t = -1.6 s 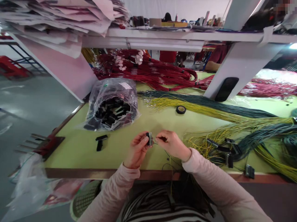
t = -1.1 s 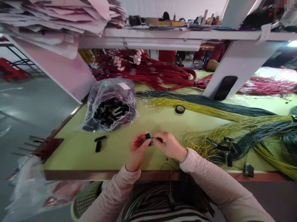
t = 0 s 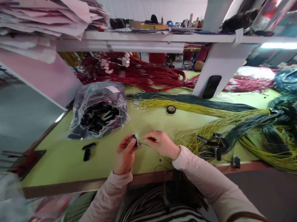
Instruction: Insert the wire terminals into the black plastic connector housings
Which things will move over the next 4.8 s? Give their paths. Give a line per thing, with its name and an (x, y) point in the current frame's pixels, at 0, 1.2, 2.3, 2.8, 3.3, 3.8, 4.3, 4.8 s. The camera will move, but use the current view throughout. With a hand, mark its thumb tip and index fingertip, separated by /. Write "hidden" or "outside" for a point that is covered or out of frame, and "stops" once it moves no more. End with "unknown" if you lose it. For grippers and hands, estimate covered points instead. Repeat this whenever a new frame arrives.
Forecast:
black connector housing: (136, 141) (140, 142) (133, 148) (133, 148) (133, 148) (133, 148) (133, 148) hidden
yellow and green wire bundle with black connectors: (218, 133) (218, 133) (206, 143) (211, 144) (208, 150) (199, 155) (200, 167) (188, 145)
left hand: (135, 140)/(133, 136) (140, 142)/(137, 137) (179, 161)/(180, 147) (179, 157)/(185, 157) (166, 163)/(172, 173) (176, 147)/(168, 136) (196, 173)/(183, 170) (179, 161)/(181, 153)
right hand: (147, 139)/(147, 142) (144, 141)/(145, 145) (215, 143)/(211, 136) (225, 154)/(220, 139) (243, 189)/(227, 171) (219, 186)/(217, 191) (177, 196)/(175, 190) (188, 172)/(180, 162)

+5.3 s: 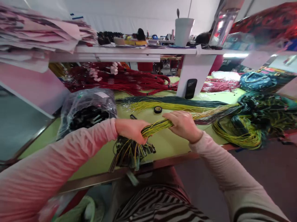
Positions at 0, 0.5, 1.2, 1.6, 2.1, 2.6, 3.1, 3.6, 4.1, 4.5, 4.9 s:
yellow and green wire bundle with black connectors: (157, 127) (146, 129) (140, 127) (140, 129) (140, 128) (142, 130) (146, 120) (145, 134) (145, 133) (148, 132) (151, 137)
black tape roll: (158, 110) (158, 110) (158, 110) (158, 110) (158, 110) (158, 110) (158, 110) (157, 110) (153, 116) (154, 148) (150, 149)
left hand: (142, 141)/(149, 138) (126, 134)/(134, 126) (114, 124)/(127, 121) (114, 130)/(121, 134) (117, 135)/(118, 134) (99, 137)/(95, 138) (140, 134)/(145, 131) (137, 146)/(139, 145) (140, 143)/(144, 133) (143, 141)/(144, 139) (144, 149)/(144, 147)
right hand: (166, 123)/(163, 118) (162, 129)/(153, 121) (154, 129)/(146, 122) (153, 129)/(146, 121) (153, 129)/(146, 122) (153, 130)/(149, 127) (151, 117)/(151, 118) (158, 112)/(156, 111) (152, 120)/(150, 116) (156, 156)/(153, 152) (151, 154)/(149, 150)

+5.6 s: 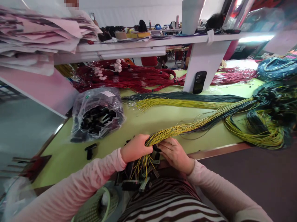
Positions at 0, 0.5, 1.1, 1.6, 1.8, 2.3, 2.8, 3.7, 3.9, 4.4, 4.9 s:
yellow and green wire bundle with black connectors: (160, 136) (160, 134) (160, 132) (160, 133) (160, 131) (162, 132) (162, 135) (169, 133) (163, 132) stops
black tape roll: (157, 147) (161, 145) (165, 147) (161, 149) (161, 150) (157, 147) (152, 133) (158, 149) (162, 155) (159, 153) (156, 150)
left hand: (151, 146)/(151, 147) (153, 145)/(153, 145) (152, 142)/(153, 141) (154, 144)/(157, 144) (155, 141)/(156, 140) (155, 139)/(148, 145) (159, 144)/(154, 151) (156, 151)/(152, 153) (153, 147)/(150, 149) (154, 146)/(149, 149) (154, 146)/(152, 150)
right hand: (161, 152)/(156, 149) (162, 153)/(159, 150) (167, 155)/(164, 152) (164, 155)/(163, 154) (165, 157)/(164, 158) (159, 151)/(158, 151) (158, 146)/(154, 144) (154, 149)/(150, 146) (162, 155)/(159, 156) (154, 135)/(156, 135) (154, 150)/(152, 139)

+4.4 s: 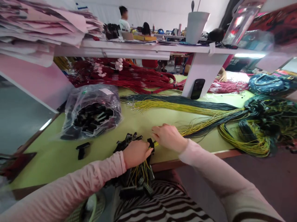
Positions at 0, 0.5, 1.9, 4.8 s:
yellow and green wire bundle with black connectors: (162, 139) (163, 137) (161, 129) (248, 124)
black tape roll: (158, 156) (155, 153) (153, 144) hidden
left hand: (152, 148)/(147, 151) (152, 148)/(149, 152) (151, 134)/(145, 140) unknown
right hand: (153, 137)/(155, 137) (153, 153)/(152, 142) (154, 137)/(152, 144) (282, 100)/(280, 106)

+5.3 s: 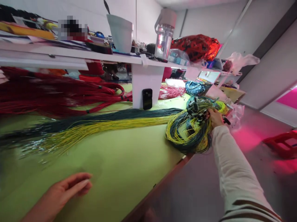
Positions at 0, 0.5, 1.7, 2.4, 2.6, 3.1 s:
yellow and green wire bundle with black connectors: (190, 128) (195, 133) (192, 135) stops
bunch of dark green wires: hidden hidden (168, 103) (173, 106) (175, 107) (142, 122)
right hand: (209, 107)/(209, 110) (207, 106)/(209, 108) (193, 111)/(190, 108) (194, 110)/(192, 106) (194, 110)/(192, 107) (183, 110)/(180, 106)

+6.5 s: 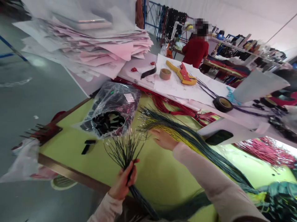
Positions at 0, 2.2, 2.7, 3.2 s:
bunch of dark green wires: (137, 194) hidden (224, 180) (224, 180)
right hand: (155, 141)/(148, 135) (200, 155)/(197, 150) (244, 199)/(260, 197) outside/(282, 219)

